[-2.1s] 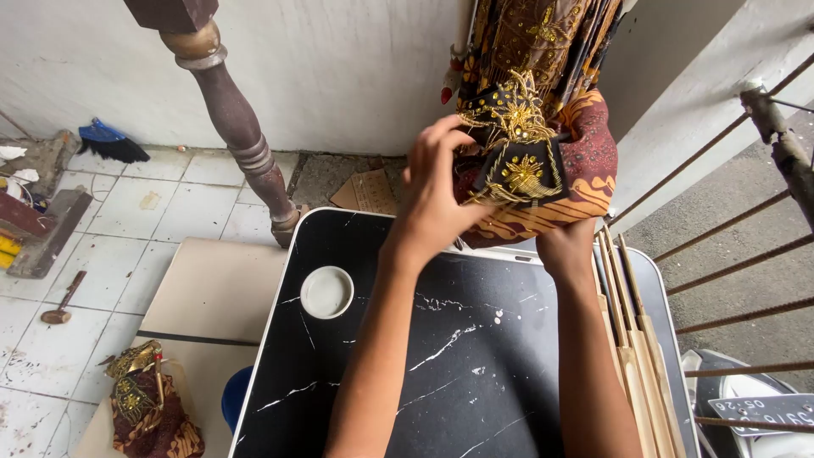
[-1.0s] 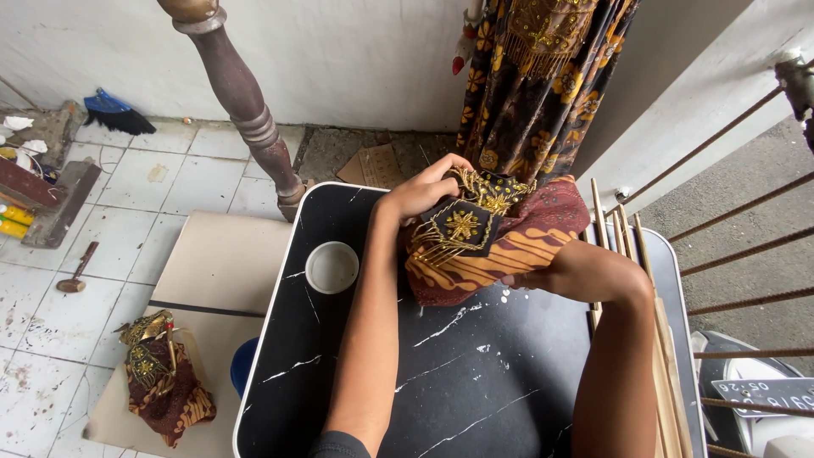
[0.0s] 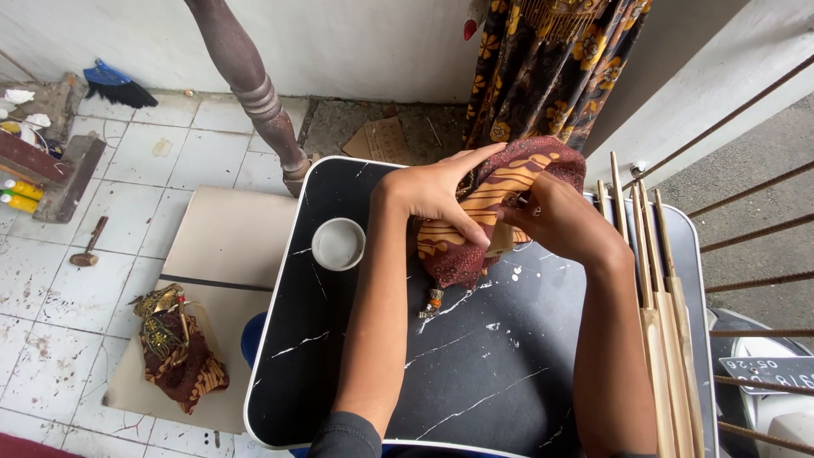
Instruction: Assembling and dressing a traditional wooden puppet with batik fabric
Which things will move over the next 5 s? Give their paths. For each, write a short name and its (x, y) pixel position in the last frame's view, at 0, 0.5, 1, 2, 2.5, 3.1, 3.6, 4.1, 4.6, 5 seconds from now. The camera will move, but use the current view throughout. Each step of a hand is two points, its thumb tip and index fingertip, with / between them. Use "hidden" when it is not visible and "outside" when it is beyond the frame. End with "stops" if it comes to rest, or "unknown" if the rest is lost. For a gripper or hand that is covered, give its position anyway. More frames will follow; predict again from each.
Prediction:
puppet body in maroon batik with gold-embroidered bib: (499, 206) (496, 201) (494, 204) (493, 205) (521, 196) stops
left hand: (488, 244)/(506, 143) (457, 200)/(471, 126) (435, 149)/(445, 108) (521, 117)/(530, 120) (559, 121)/(547, 167) (688, 98)/(676, 115) outside unknown
right hand: (494, 217)/(513, 204) (498, 257)/(515, 208) (509, 249)/(519, 203) (567, 151)/(566, 150) (613, 157)/(601, 156) (789, 140)/(783, 127) outside unknown

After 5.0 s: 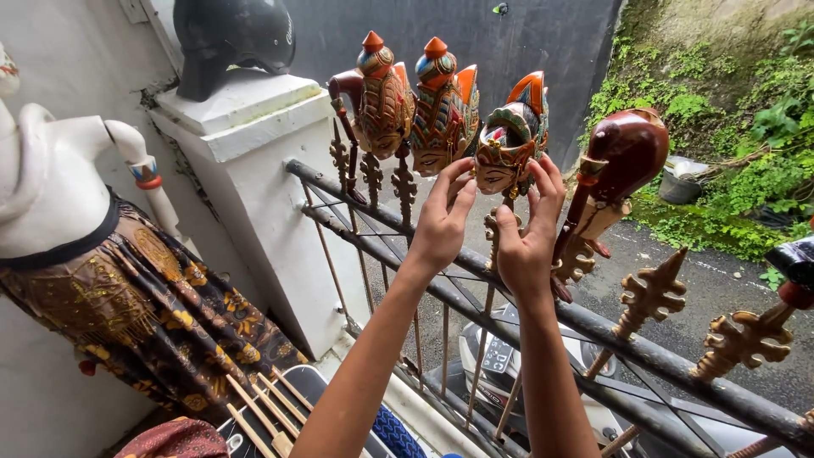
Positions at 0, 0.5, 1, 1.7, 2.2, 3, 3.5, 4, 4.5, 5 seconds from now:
white-faced puppet head with orange crown: (511, 142) (517, 140) (514, 139) (515, 125) (424, 161) outside outside outside outside outside
left hand: (474, 182)/(472, 156) (475, 168)/(482, 145) (479, 176)/(481, 150) (472, 161)/(481, 136) (391, 201)/(376, 164) outside outside outside outside outside
right hand: (502, 207)/(533, 160) (504, 190)/(546, 148) (493, 193)/(545, 148) (489, 169)/(560, 128) (412, 225)/(457, 161) outside outside outside outside outside

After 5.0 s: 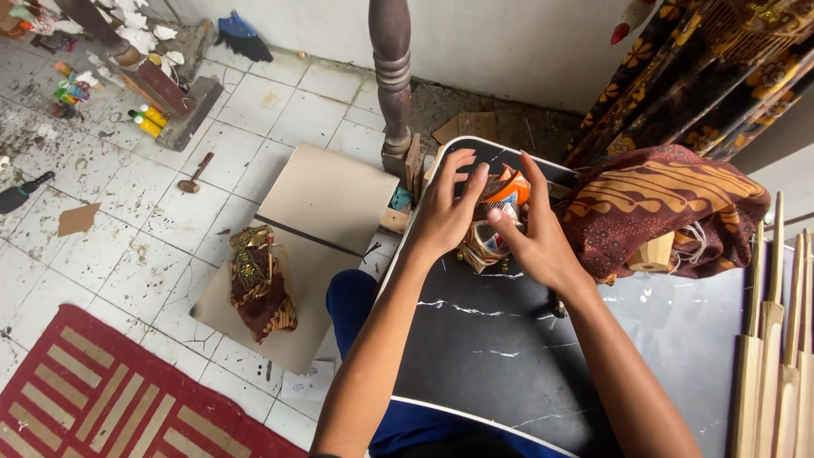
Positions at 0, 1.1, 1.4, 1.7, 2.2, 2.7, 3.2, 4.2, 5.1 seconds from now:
puppet body in maroon batik with gold-embroidered bib: (659, 212) (659, 212) (659, 212) (659, 212) (659, 212) (659, 212) (659, 212) (697, 222) (676, 190)
tapered wooden puppet rod: (810, 416) (810, 416) (810, 416) (810, 416) (810, 416) outside outside (673, 355) (691, 348)
left hand: (486, 168)/(473, 151) (701, 206)/(693, 166) outside outside outside outside outside (697, 223)/(634, 165) (655, 159)/(632, 132)
right hand: (489, 210)/(522, 150) (758, 215)/(793, 163) outside outside (796, 339)/(811, 320) outside/(813, 329) outside (681, 257)/(671, 233) (670, 267)/(697, 191)

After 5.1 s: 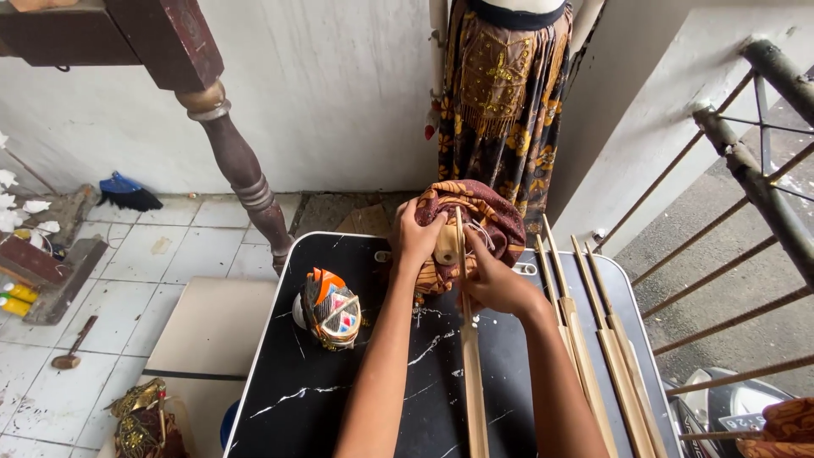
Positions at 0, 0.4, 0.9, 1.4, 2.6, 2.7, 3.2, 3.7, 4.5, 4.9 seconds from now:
tapered wooden puppet rod: (471, 350) (469, 358) (477, 385) (475, 391) (463, 372) (461, 366) (454, 364) (453, 358) (445, 362) (445, 366)
left hand: (444, 214)/(427, 198) (445, 213)/(426, 198) (445, 213)/(425, 196) (444, 213)/(427, 199) (445, 216)/(427, 199) (445, 216)/(427, 199) (446, 217)/(428, 200) (452, 230)/(430, 198) (458, 250)/(438, 203) (477, 227)/(461, 219)
right hand: (452, 291)/(454, 230) (454, 292)/(453, 227) (461, 311)/(449, 252) (457, 306)/(448, 270) (450, 291)/(458, 278) (453, 274)/(461, 266) (445, 296)/(459, 281) (452, 293)/(465, 283) (463, 324)/(451, 317) (452, 335)/(441, 331)

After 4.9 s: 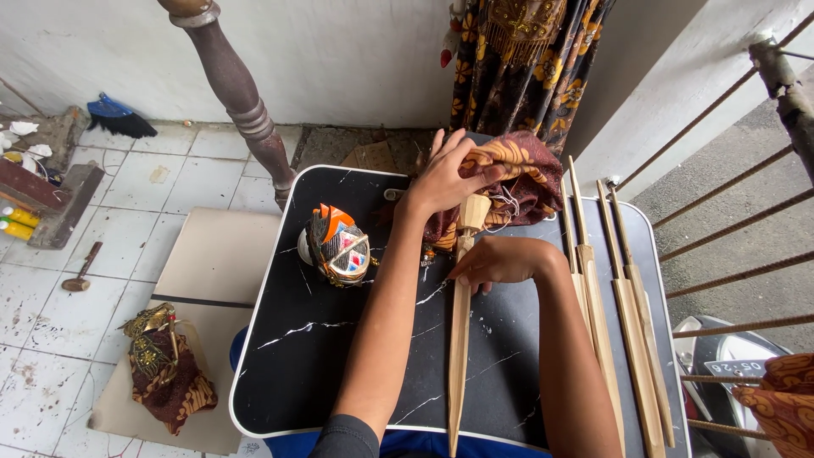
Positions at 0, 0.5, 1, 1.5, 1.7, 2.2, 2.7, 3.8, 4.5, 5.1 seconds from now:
puppet body in maroon batik with gold-embroidered bib: (496, 186) (494, 188) (496, 188) (495, 188) (494, 192) (492, 210) (485, 223) (484, 234) (483, 223) (483, 223)
tapered wooden puppet rod: (459, 316) (463, 311) (465, 313) (465, 313) (466, 315) (473, 340) stops
left hand: (501, 168)/(480, 159) (484, 168)/(466, 140) (481, 148)/(468, 147) (488, 183)/(459, 137) (485, 195)/(462, 149) (480, 223)/(473, 151) (496, 196)/(495, 175) (482, 203)/(477, 172) (442, 169)/(441, 132) (323, 202)/(323, 176)
right hand: (463, 283)/(451, 278) (474, 267)/(462, 254) (464, 264)/(456, 258) (466, 271)/(465, 264) (469, 280)/(466, 270) (498, 251)/(488, 249) (511, 186)/(508, 175) (496, 247)/(495, 226) (458, 194)/(462, 161) (318, 227)/(315, 184)

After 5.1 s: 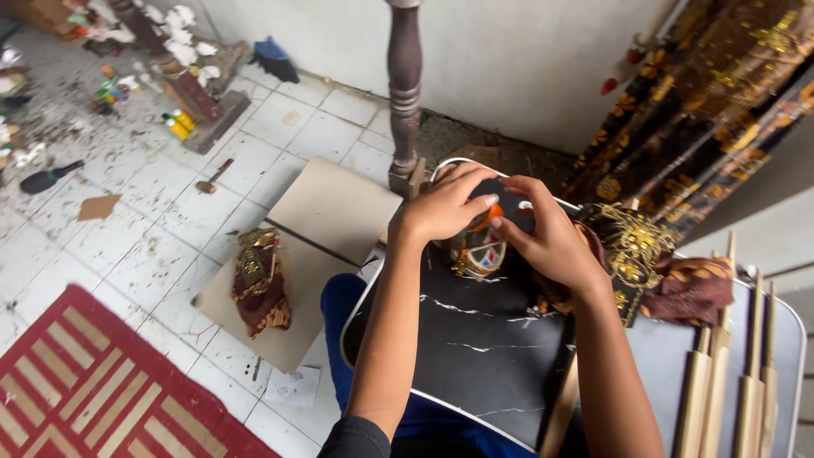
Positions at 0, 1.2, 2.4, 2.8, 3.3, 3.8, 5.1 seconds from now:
white-faced puppet head with orange crown: (476, 242) (664, 167) (661, 146) (656, 156) (651, 158) (650, 163) (655, 178)
left hand: (491, 199)/(494, 175) (656, 228)/(666, 140) (692, 163)/(676, 118) (693, 159)/(675, 125) (696, 149)/(671, 127) (688, 157)/(650, 148) (694, 177)/(657, 167)
right hand: (494, 221)/(502, 184) (703, 168)/(725, 154) (675, 168)/(725, 131) (679, 169)/(716, 138) (687, 167)/(715, 137) (696, 170)/(725, 139) (698, 164)/(708, 143)

